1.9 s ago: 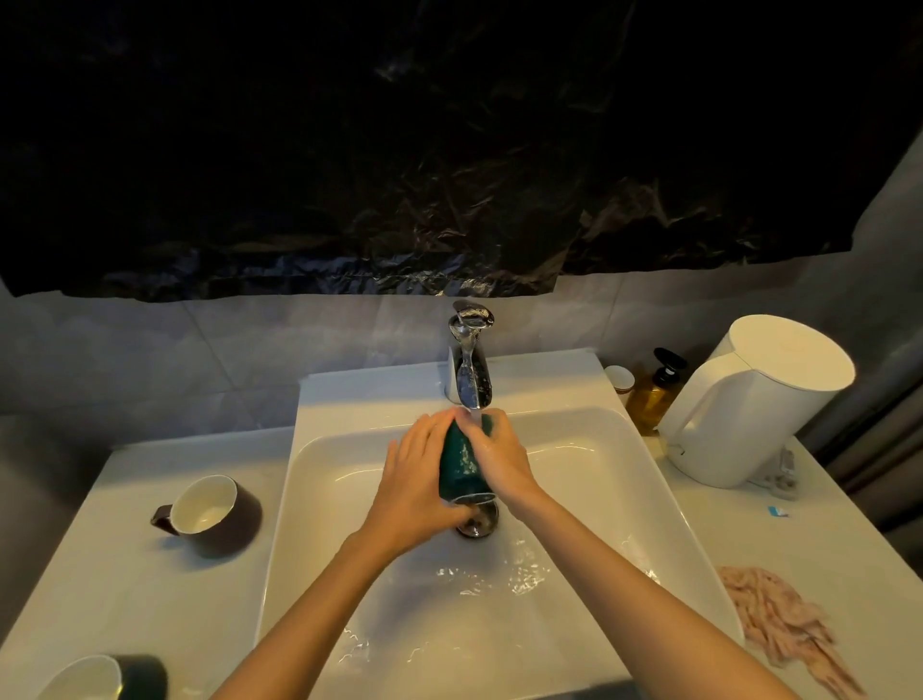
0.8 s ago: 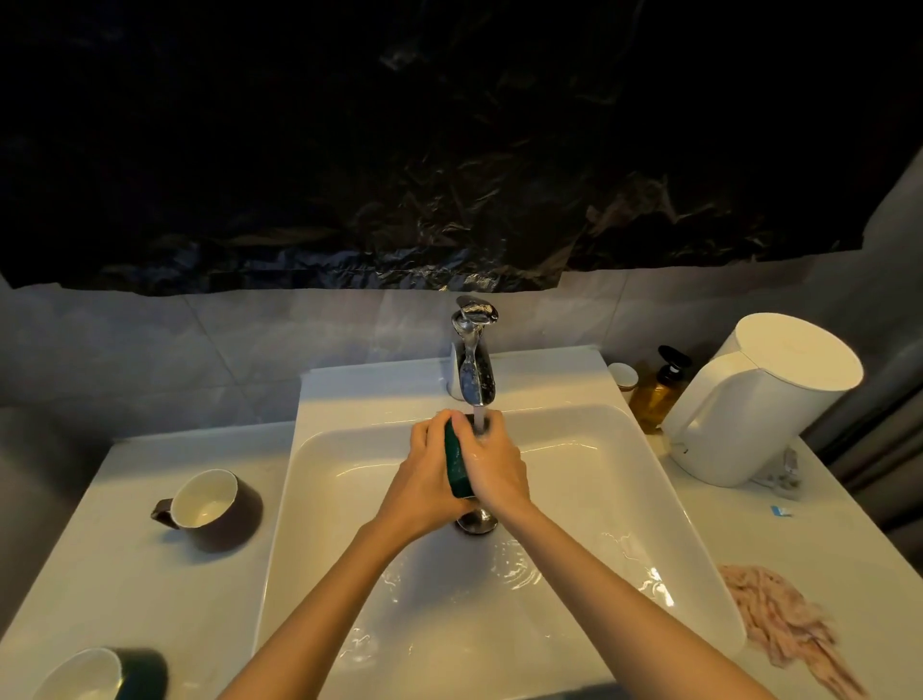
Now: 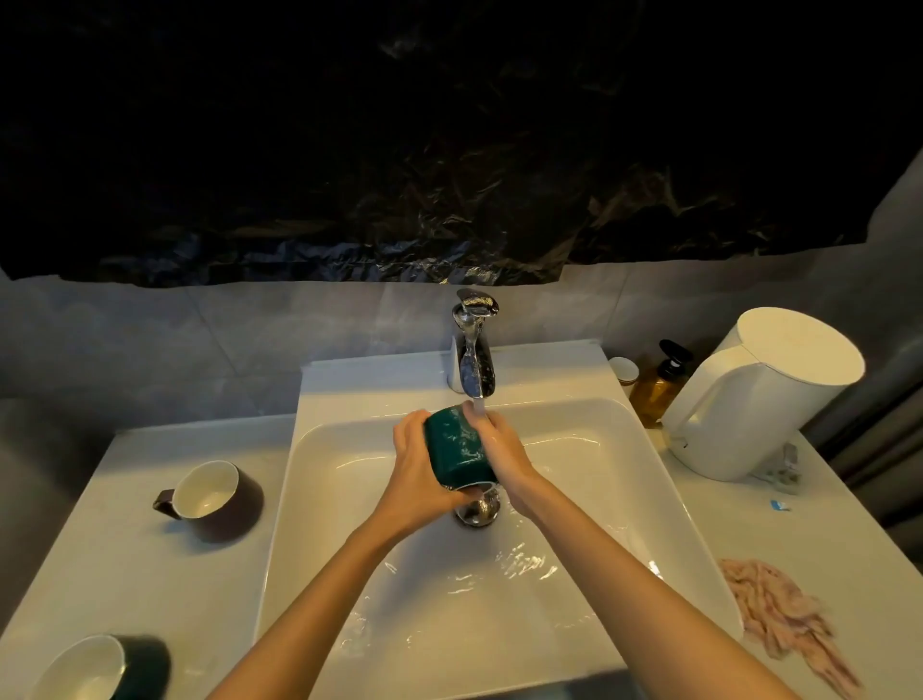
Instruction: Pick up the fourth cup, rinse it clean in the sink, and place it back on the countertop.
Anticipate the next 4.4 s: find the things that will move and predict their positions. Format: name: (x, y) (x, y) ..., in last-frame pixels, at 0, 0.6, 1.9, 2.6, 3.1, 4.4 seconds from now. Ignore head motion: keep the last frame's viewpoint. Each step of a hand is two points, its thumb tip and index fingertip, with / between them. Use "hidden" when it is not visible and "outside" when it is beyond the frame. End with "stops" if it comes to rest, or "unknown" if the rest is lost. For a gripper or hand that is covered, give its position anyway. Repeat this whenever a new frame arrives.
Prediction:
dark green mug: (459, 447) (432, 440) (444, 435) (436, 443) (443, 448) (445, 452)
left hand: (488, 491)/(440, 409) (478, 482)/(423, 411) (475, 473)/(420, 404) (431, 425)/(437, 420) (436, 421)/(435, 422) (453, 438)/(446, 429)
right hand: (466, 400)/(458, 417) (447, 421)/(438, 406) (479, 406)/(470, 410) (465, 402)/(443, 411) (463, 400)/(447, 420) (492, 437)/(482, 439)

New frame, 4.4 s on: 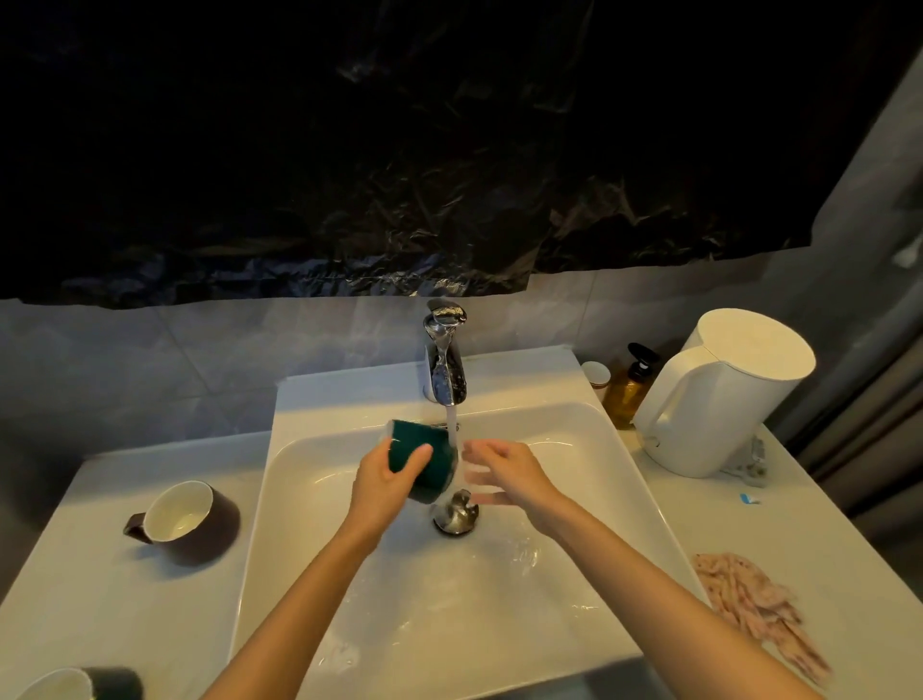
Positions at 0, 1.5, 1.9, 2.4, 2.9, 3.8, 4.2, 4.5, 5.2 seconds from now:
dark green mug: (421, 460) (462, 442) (452, 436) (457, 457) (433, 467) (454, 523) (461, 500) (469, 478) (404, 485)
left hand: (428, 446)/(421, 438) (469, 457)/(439, 408) (468, 443)/(425, 407) (448, 464)/(450, 435) (418, 489)/(417, 459) (453, 525)/(415, 469) (415, 495)/(423, 494) (421, 461)/(433, 447) (362, 487)/(362, 441)
right hand: (466, 443)/(457, 446) (478, 434)/(500, 391) (469, 428)/(490, 388) (462, 430)/(461, 401) (461, 353)/(443, 299) (474, 479)/(473, 489) (493, 469)/(483, 457) (482, 477)/(476, 453) (434, 465)/(423, 446)

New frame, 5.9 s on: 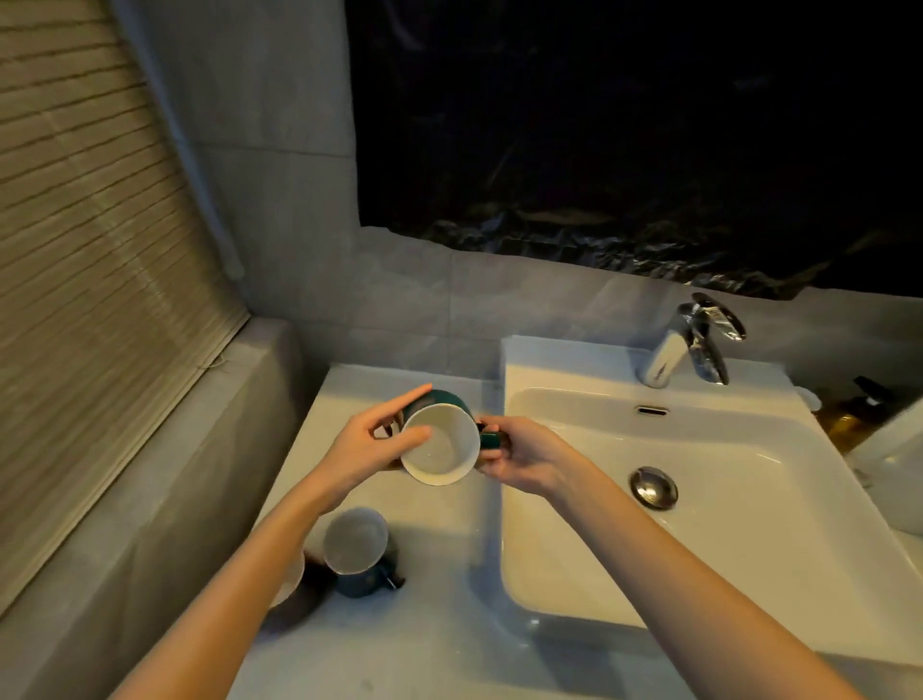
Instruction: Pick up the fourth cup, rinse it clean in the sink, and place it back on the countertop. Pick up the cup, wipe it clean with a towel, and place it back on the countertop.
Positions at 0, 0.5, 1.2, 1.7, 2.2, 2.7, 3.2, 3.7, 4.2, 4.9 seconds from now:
dark green mug: (440, 437) (346, 453) (353, 474) stops
brown mug: (291, 587) (291, 587) (291, 587) (291, 587) (278, 585) (308, 512) (631, 451) (672, 449) (827, 516) (856, 536)
left hand: (429, 427)/(429, 383) (333, 428)/(339, 419) (337, 446)/(336, 444) (276, 482)/(287, 469) (248, 597)/(237, 631) (270, 549)/(272, 575) (636, 495)/(626, 497) (631, 505)/(647, 492) (827, 513)/(817, 535) (844, 517)/(850, 554)
right hand: (470, 427)/(473, 427) (367, 433)/(373, 443) (368, 453)/(379, 469) (369, 469)/(378, 456) (362, 545)/(369, 503) (493, 494)/(486, 467) (734, 616)/(721, 592) (748, 621)/(733, 603) outside outside

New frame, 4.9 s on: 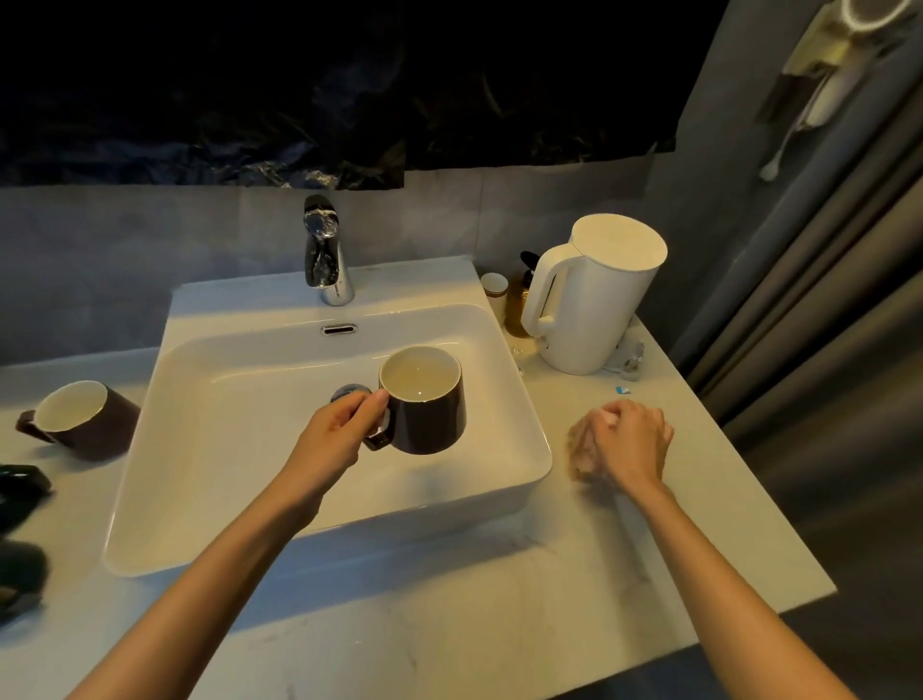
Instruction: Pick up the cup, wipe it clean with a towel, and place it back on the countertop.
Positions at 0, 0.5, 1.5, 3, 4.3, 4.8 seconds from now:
brown mug: (423, 398) (268, 375) outside outside outside outside
pink patterned towel: (588, 449) (362, 417) outside outside outside outside
left hand: (381, 387)/(391, 418) (200, 359)/(217, 407) outside outside outside outside
right hand: (601, 410)/(602, 411) (371, 302)/(360, 291) outside outside outside outside

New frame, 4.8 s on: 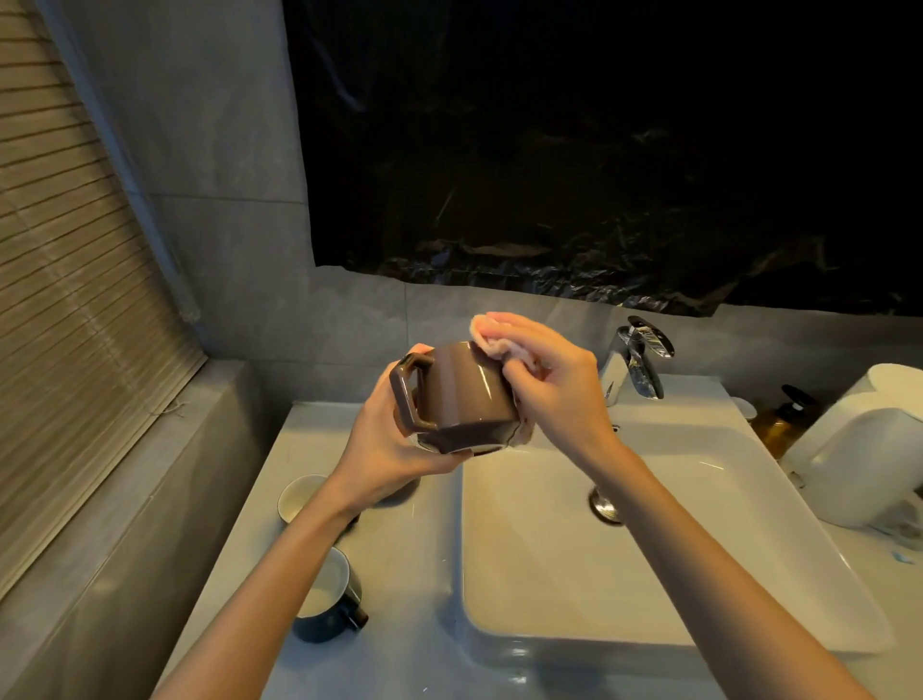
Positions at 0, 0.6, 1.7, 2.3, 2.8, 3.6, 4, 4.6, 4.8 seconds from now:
brown mug: (464, 397) (458, 387) (476, 397) (455, 381) (466, 383) (483, 370) (495, 378) (482, 390) (479, 392)
pink patterned towel: (503, 358) (549, 410) (503, 364) (474, 412) (505, 400) (569, 416) (554, 390) (499, 386) (497, 396)
left hand: (470, 453)/(439, 361) (462, 446)/(430, 355) (483, 441)/(473, 345) (462, 436)/(439, 337) (478, 439)/(451, 336) (478, 434)/(449, 324) (496, 434)/(483, 320) (488, 443)/(477, 338) (486, 441)/(474, 337)
right hand: (509, 358)/(483, 325) (513, 412)/(514, 335) (503, 347)/(485, 328) (498, 415)/(464, 410) (513, 396)/(480, 385) (521, 425)/(514, 324) (498, 430)/(509, 329) (510, 378)/(485, 361) (499, 387)/(477, 382)

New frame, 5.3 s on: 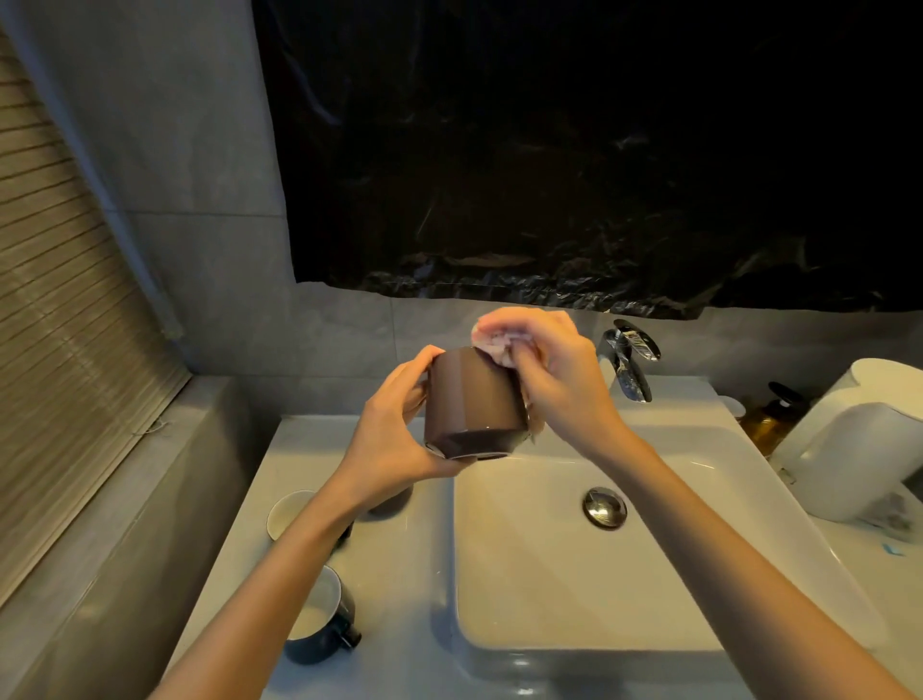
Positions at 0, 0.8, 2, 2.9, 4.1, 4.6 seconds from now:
brown mug: (476, 404) (475, 397) (465, 396) (448, 408) (458, 406) (467, 418)
pink patterned towel: (503, 354) (513, 361) (520, 398) (509, 416) (523, 373) (532, 395)
left hand: (478, 460)/(452, 354) (475, 455)/(451, 351) (483, 453)/(456, 333) (475, 464)/(439, 356) (474, 456)/(444, 355) (465, 461)/(452, 358)
right hand: (517, 344)/(479, 329) (523, 351)/(491, 337) (462, 446)/(482, 346) (501, 420)/(496, 398) (531, 367)/(501, 340) (538, 354)/(517, 327)

